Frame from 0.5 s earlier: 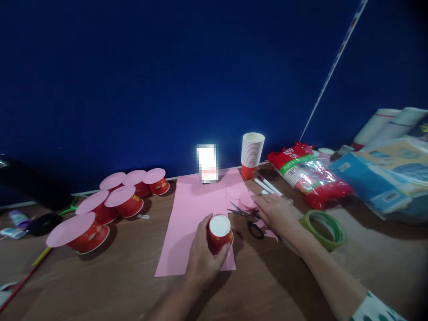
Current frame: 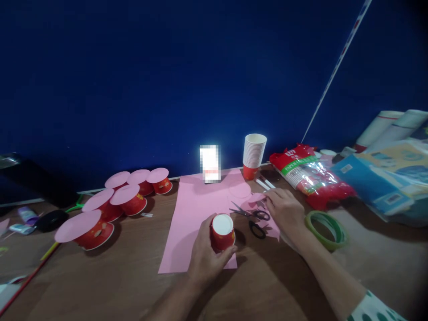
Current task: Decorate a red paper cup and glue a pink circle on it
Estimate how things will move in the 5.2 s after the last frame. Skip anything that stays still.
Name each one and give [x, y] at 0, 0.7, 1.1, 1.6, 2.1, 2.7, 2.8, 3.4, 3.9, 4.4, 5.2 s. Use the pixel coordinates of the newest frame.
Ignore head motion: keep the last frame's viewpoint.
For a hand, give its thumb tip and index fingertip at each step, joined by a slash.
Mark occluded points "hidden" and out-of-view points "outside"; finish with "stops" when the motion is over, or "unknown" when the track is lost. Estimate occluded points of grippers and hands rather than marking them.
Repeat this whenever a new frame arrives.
pink paper circle: [257, 199] [249, 205] [249, 205] [254, 203] [246, 204] [223, 215] [222, 216] [224, 224] stops
left hand: [231, 245]/[216, 215] [227, 240]/[217, 216] [229, 240]/[217, 216] [220, 242]/[209, 214] [208, 223]/[208, 214] [213, 217]/[204, 206] [213, 217]/[205, 208] [216, 221]/[206, 218] [216, 222]/[206, 217] [217, 223]/[208, 216] [219, 224]/[212, 216]
right hand: [268, 198]/[265, 196] [254, 222]/[245, 218] [251, 213]/[253, 193] [258, 208]/[254, 192] [249, 221]/[251, 182] [233, 213]/[233, 195] [232, 213]/[232, 197] [232, 219]/[232, 201] stops

